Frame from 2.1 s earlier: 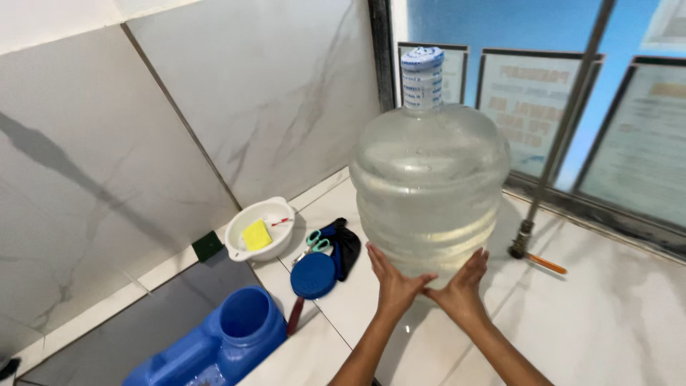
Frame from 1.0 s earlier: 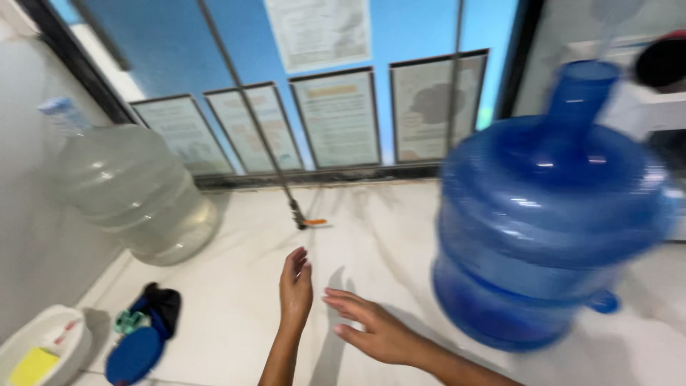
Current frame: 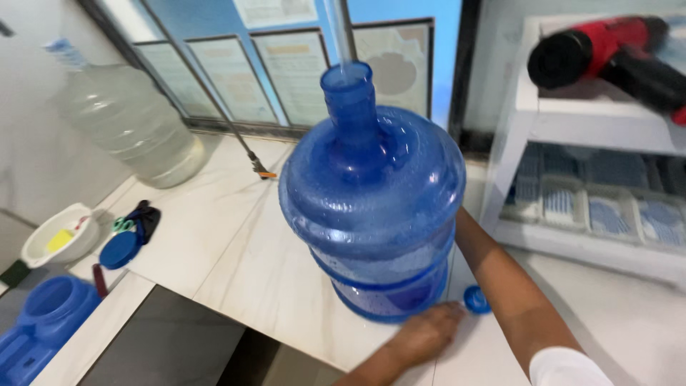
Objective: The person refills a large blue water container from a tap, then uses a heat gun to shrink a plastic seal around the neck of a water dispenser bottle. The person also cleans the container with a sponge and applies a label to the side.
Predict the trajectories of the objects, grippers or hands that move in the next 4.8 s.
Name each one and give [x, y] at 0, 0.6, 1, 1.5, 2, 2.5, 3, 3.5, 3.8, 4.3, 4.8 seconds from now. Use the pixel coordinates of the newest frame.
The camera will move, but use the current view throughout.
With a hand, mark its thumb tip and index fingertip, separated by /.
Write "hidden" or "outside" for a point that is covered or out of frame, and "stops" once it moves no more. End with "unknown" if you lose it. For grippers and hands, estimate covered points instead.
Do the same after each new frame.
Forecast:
small blue bottle cap: [477, 299] [489, 314] [381, 342] [241, 266] [264, 149] [278, 141] [278, 137] [287, 138] [295, 137] [290, 133] [293, 132]
printed plastic shrink seal: hidden hidden hidden hidden hidden hidden [592, 190] [569, 216] stops
left hand: [449, 335]/[464, 314] [486, 325]/[480, 309] [373, 349]/[377, 340] [229, 264]/[224, 251] [250, 154]/[248, 143] [268, 142]/[262, 132] [268, 138]/[263, 127] [275, 143]/[269, 134] [276, 139]/[270, 129] stops
right hand: [416, 173]/[408, 178] [402, 155]/[392, 160] [411, 144]/[399, 147] [584, 185]/[577, 180] [579, 179]/[593, 177] [597, 179]/[600, 184] [598, 191]/[594, 189] [459, 208]/[447, 207] [410, 158]/[399, 160] [403, 140]/[387, 144] [429, 155]/[424, 118]

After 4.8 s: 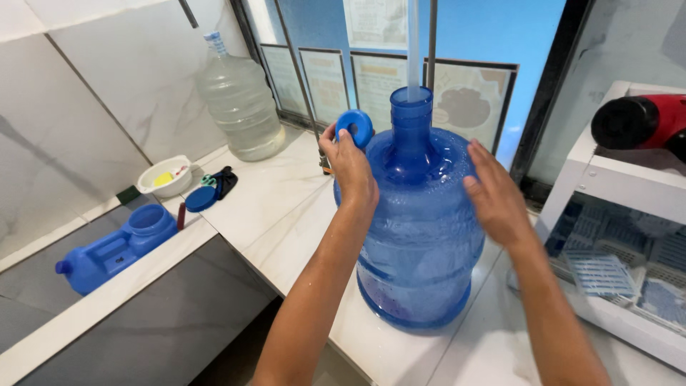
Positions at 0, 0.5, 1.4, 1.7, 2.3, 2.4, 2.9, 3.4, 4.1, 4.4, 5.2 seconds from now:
small blue bottle cap: [354, 129] [354, 130] [357, 130] [360, 130] [360, 131] [362, 133] [357, 133] [358, 113] [365, 103] [370, 109] [366, 100]
left hand: [340, 130]/[339, 122] [338, 132]/[339, 124] [343, 129]/[342, 120] [348, 130]/[346, 120] [347, 129]/[349, 120] [348, 129]/[351, 119] [340, 111]/[348, 117] [340, 92]/[364, 98] [342, 90]/[364, 86] [347, 89]/[369, 93] [344, 89]/[371, 82]
right hand: [465, 174]/[471, 141] [465, 204]/[457, 174] unknown

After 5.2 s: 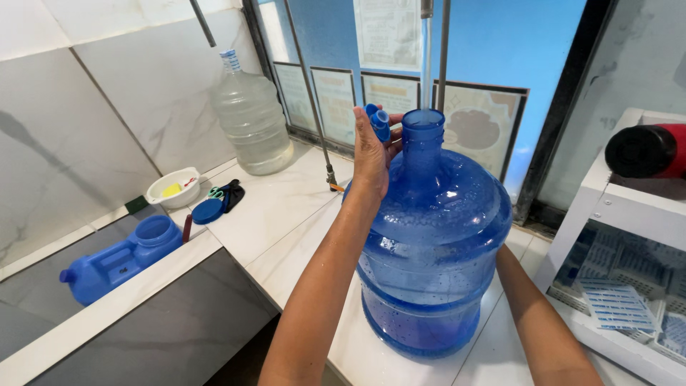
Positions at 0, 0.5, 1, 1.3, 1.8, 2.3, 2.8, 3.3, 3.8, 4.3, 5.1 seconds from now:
small blue bottle cap: [378, 122] [379, 112] [435, 107] [429, 121] [435, 122] [425, 126] [432, 118] stops
printed plastic shrink seal: [620, 307] [620, 307] [620, 307] [620, 307] [620, 307] [620, 307] [620, 307] [610, 297] [629, 258] [389, 84] [422, 73]
red and black heat gun: [651, 151] [651, 151] [651, 151] [651, 151] [651, 151] [651, 151] [651, 151] [651, 151] [651, 151] outside outside
left hand: [357, 112]/[383, 105] [356, 101]/[383, 104] [448, 103]/[456, 104] [427, 105]/[454, 105] [426, 109]/[453, 105] [419, 111]/[447, 98] [414, 115]/[437, 105] [552, 290]/[567, 277] [614, 264]/[624, 269] [386, 80]/[387, 82] [421, 94]/[427, 96]

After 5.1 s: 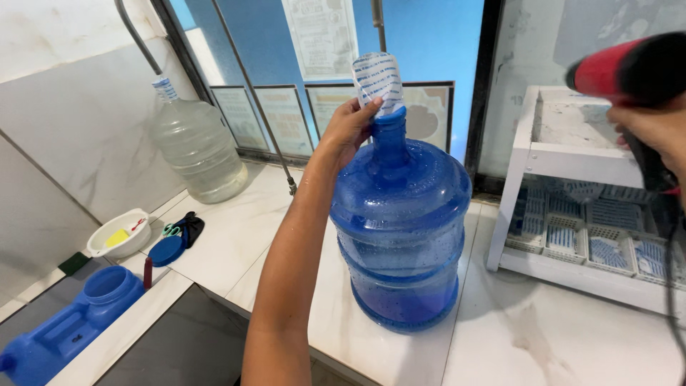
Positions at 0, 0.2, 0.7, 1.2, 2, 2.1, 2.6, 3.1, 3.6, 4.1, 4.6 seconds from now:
printed plastic shrink seal: [378, 84] [377, 89] [379, 90] [381, 93] [388, 121] [389, 122] [397, 126] [398, 132] [395, 135] [391, 137] [387, 137]
red and black heat gun: [638, 77] [651, 96] [648, 116] [623, 126] [599, 129] [602, 123] [589, 109] [571, 99] [607, 111] [587, 150] [561, 200]
left hand: [382, 101]/[385, 102] [389, 108]/[374, 111] [392, 106]/[382, 112] [403, 120]/[385, 108] [409, 129]/[370, 121] [414, 139]/[388, 122] [419, 139]/[381, 122] [417, 146]/[398, 131] [398, 156]/[394, 134] [394, 152]/[383, 128] [388, 158]/[373, 137]
right hand: [610, 117]/[618, 119] [641, 139]/[631, 133] [640, 184]/[620, 166] [609, 186]/[584, 171] [586, 183]/[570, 150] [591, 187]/[570, 165] [587, 174]/[567, 177] [564, 167]/[554, 169] [602, 172]/[581, 173] [575, 202]/[551, 191] [546, 243]/[530, 227]

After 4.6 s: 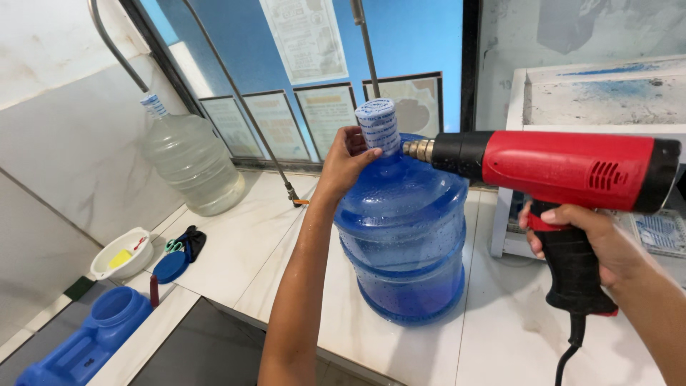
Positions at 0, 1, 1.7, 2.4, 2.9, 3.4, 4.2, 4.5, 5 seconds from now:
printed plastic shrink seal: [378, 127] [387, 140] [383, 136] [385, 134] [378, 126] [389, 127] [271, 160] [225, 140] [186, 98]
red and black heat gun: [557, 174] [564, 178] [581, 175] [569, 175] [567, 139] [566, 114] hidden hidden hidden
left hand: [382, 148]/[364, 127] [393, 87]/[380, 101] [400, 104]/[400, 102] [397, 109]/[401, 107] [350, 138]/[332, 118] [405, 126]/[403, 118] [287, 157]/[276, 148] [206, 142]/[161, 131] [3, 325]/outside
right hand: [546, 218]/[528, 204] [550, 218]/[530, 212] [565, 217]/[544, 210] [557, 219]/[533, 211] unknown

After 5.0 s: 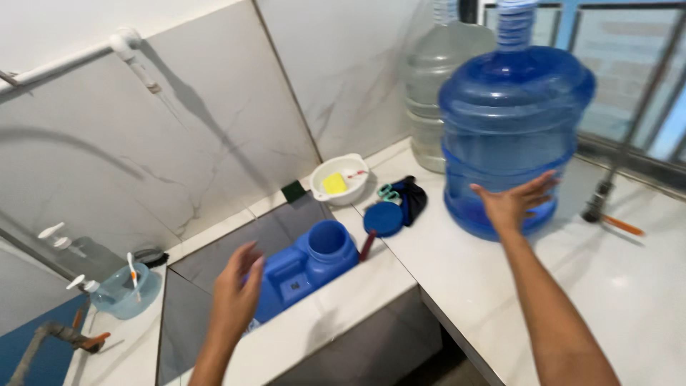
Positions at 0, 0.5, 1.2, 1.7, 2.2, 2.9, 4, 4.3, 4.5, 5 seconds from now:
blue rectangular water container: [300, 273] [300, 262] [285, 255] [274, 252] [269, 251] [284, 262] [288, 271] [293, 262] [289, 263] [282, 265]
yellow sponge: [334, 183] [334, 183] [334, 183] [334, 183] [338, 179] [290, 227] hidden hidden hidden hidden
left hand: [260, 262]/[253, 245] [293, 268]/[283, 244] [265, 248]/[254, 249] [258, 225]/[256, 228] [256, 238]/[255, 243] [283, 259]/[280, 258] [286, 319]/[278, 322] [292, 314]/[280, 323] [291, 314]/[277, 322] [286, 289]/[286, 291]
right hand: [472, 187]/[553, 174] [497, 161]/[571, 149] [289, 186]/[285, 186] [266, 192]/[263, 198] [340, 191]/[348, 179] [290, 218]/[292, 240] [266, 255]/[271, 253] [263, 254]/[266, 252] [262, 252]/[265, 250] [289, 256]/[293, 254]

